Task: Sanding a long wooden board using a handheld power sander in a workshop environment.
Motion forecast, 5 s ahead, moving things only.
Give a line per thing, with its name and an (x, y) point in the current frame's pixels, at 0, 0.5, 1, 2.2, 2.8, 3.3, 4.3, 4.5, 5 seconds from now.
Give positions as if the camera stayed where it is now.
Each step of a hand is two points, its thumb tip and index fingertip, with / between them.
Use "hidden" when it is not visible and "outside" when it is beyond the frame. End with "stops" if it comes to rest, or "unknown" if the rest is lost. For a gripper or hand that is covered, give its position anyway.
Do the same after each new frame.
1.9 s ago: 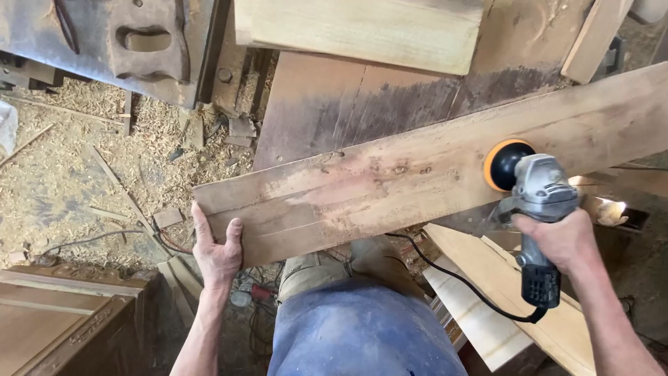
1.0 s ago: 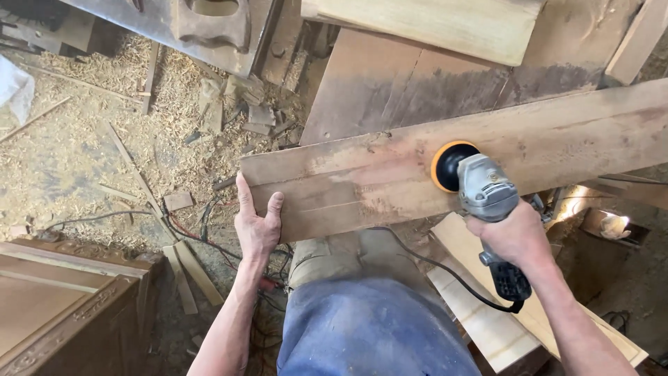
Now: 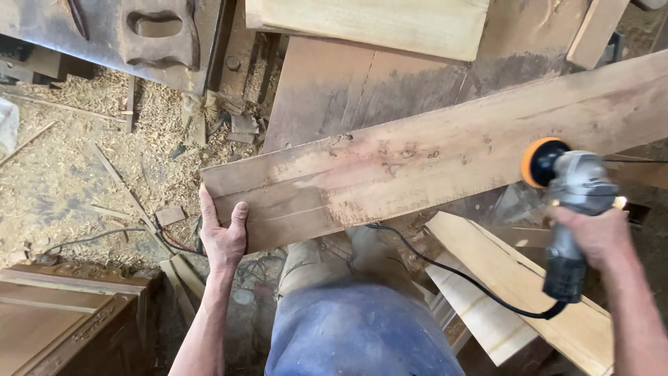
grey power sander with orange disc: (574, 204) (453, 201) (392, 192) (313, 204) (373, 184) (511, 162) (415, 177) (397, 176) (373, 180)
long wooden board: (472, 148) (502, 137) (477, 148) (470, 148) (472, 144) (468, 144) (461, 142) (460, 142) (447, 144)
left hand: (243, 205)/(202, 186) (285, 200)/(245, 178) (303, 232)/(288, 220) (297, 229)/(283, 219) (296, 228)/(283, 218) (290, 229)/(281, 211) stops
right hand: (547, 215)/(560, 206) (415, 232)/(454, 226) (362, 214)/(397, 190) (295, 224)/(327, 197) (349, 210)/(380, 188) (484, 172)/(496, 169) (395, 192)/(410, 192) (379, 194)/(392, 195) (354, 198)/(368, 200)

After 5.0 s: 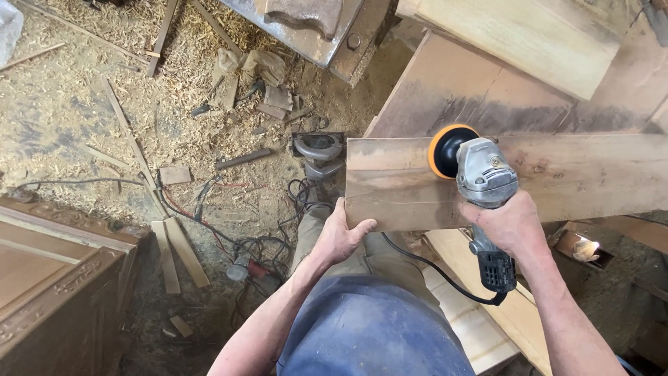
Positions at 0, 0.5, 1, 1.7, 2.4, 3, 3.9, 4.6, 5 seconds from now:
grey power sander with orange disc: (486, 194) (463, 191) (426, 190) (412, 194) (586, 204) (552, 228) (439, 224) (404, 234) (389, 232)
long wooden board: (572, 176) (571, 179) (569, 179) (590, 181) (603, 179) (609, 177) (592, 179) (585, 188) (591, 191)
left hand: (373, 221)/(357, 201) (379, 218)/(358, 208) (378, 219)/(356, 208) (376, 221)/(356, 210) (376, 222)/(357, 200) (377, 139)/(380, 121) (366, 134)/(371, 123) (364, 146)/(370, 135) (365, 152)/(372, 139)
right hand: (461, 207)/(474, 212) (438, 210)/(463, 198) (402, 208)/(431, 189) (390, 209)/(418, 191) (561, 213)/(568, 207) (533, 245)/(539, 238) (416, 241)/(441, 232) (387, 251)/(412, 238) (377, 254)/(401, 241)

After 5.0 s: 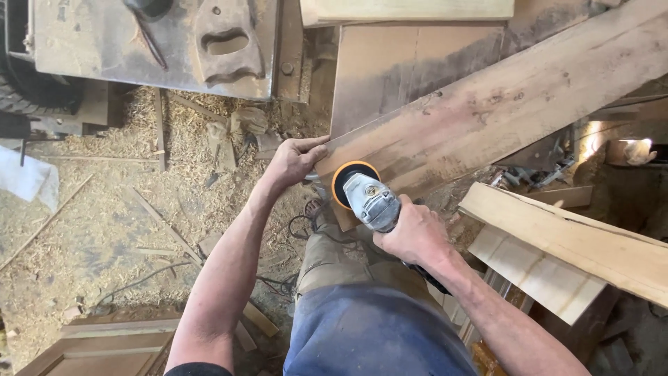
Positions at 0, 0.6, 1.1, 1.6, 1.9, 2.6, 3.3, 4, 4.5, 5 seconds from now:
grey power sander with orange disc: (380, 211) (455, 182) (496, 195) (469, 176) (501, 161) (413, 186) (429, 187) (610, 152) (541, 163) (464, 177)
long wooden board: (541, 94) (550, 89) (552, 85) (558, 82) (553, 81) (542, 87) (568, 86) (561, 85) (561, 85) (552, 85)
left hand: (330, 152)/(334, 139) (330, 151)/(334, 137) (318, 99)/(322, 92) (317, 92)/(320, 92) (321, 93)/(324, 91) (324, 103)/(327, 107) (323, 112)/(328, 115) (324, 101)/(325, 98) (322, 105)/(326, 101) (321, 108)/(326, 112)
right hand: (374, 234)/(397, 215) (436, 201)/(460, 187) (471, 215)/(480, 209) (444, 199)/(463, 189) (475, 176)/(496, 168) (391, 201)/(421, 184) (415, 201)/(439, 189) (566, 161)/(584, 166) (517, 178)/(539, 171) (447, 193)/(472, 177)

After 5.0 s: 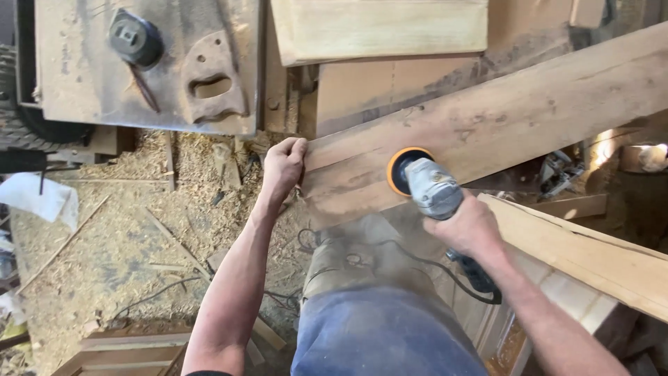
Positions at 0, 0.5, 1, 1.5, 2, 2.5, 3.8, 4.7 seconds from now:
grey power sander with orange disc: (439, 205) (345, 217) (368, 206) (560, 140) outside (559, 175) (524, 118) (631, 93)
long wooden board: (524, 113) (525, 112) (543, 112) (521, 116) (512, 122) (440, 141) (438, 147) (437, 149)
left hand: (303, 139)/(308, 142) (306, 139)/(312, 145) (299, 148)/(303, 153) (291, 144)/(294, 144) (282, 146)/(273, 149) (328, 155)/(318, 137) (339, 145)/(330, 128) (337, 139)/(328, 126)
right hand: (422, 222)/(449, 204) (347, 243)/(366, 222) (379, 229)/(392, 212) (552, 160)/(559, 163) outside (555, 195)/(555, 188) (506, 140)/(528, 135) (606, 109)/(616, 106)

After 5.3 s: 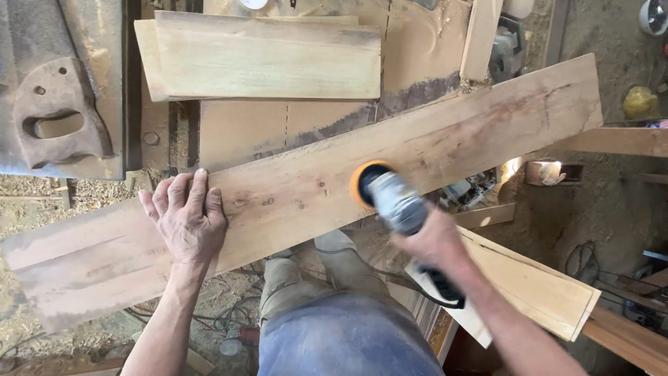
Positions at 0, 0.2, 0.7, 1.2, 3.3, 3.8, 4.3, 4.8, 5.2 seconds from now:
grey power sander with orange disc: (404, 217) (486, 191) (451, 203) (481, 205) (468, 212) (465, 222) (461, 233) (457, 245) (383, 193)
long wooden board: (326, 191) (329, 190) (331, 185) (331, 182) (337, 178) (337, 178) (347, 177) (242, 205) (238, 202)
right hand: (382, 247)/(406, 228) (452, 208)/(471, 203) (425, 219)/(450, 211) (446, 220)/(465, 215) (447, 232)/(455, 233) unknown

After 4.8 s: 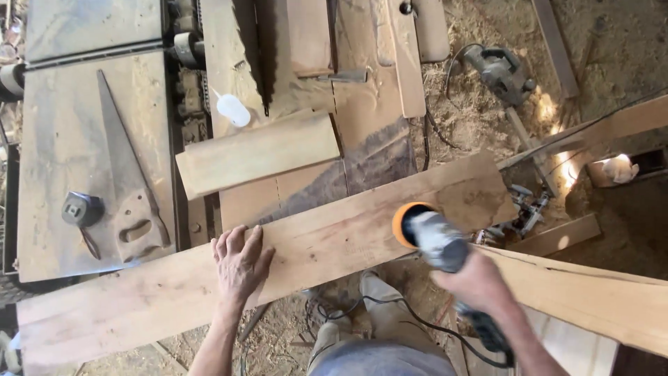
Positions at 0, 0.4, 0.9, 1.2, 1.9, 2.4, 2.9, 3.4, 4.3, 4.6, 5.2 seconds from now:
grey power sander with orange disc: (449, 256) (366, 224) (516, 186) (513, 178) (341, 226) (378, 226) (400, 218) (442, 210) (531, 189) (494, 226) (389, 276)
long wooden board: (266, 262) (262, 260) (257, 262) (252, 266) (246, 270) (246, 269) stops
left hand: (273, 252)/(259, 229) (274, 241)/(265, 224) (274, 241)/(265, 227) (274, 239)/(265, 226) (266, 238)/(262, 222) stops
right hand: (433, 281)/(445, 268) (367, 245)/(381, 233) (498, 195)/(505, 201) (496, 191)/(503, 196) (334, 246)/(356, 234) (367, 242)/(390, 229) (387, 231)/(410, 219) (425, 227)/(444, 220) (508, 201)/(517, 203) (480, 242)/(485, 241) (383, 297)/(405, 282)

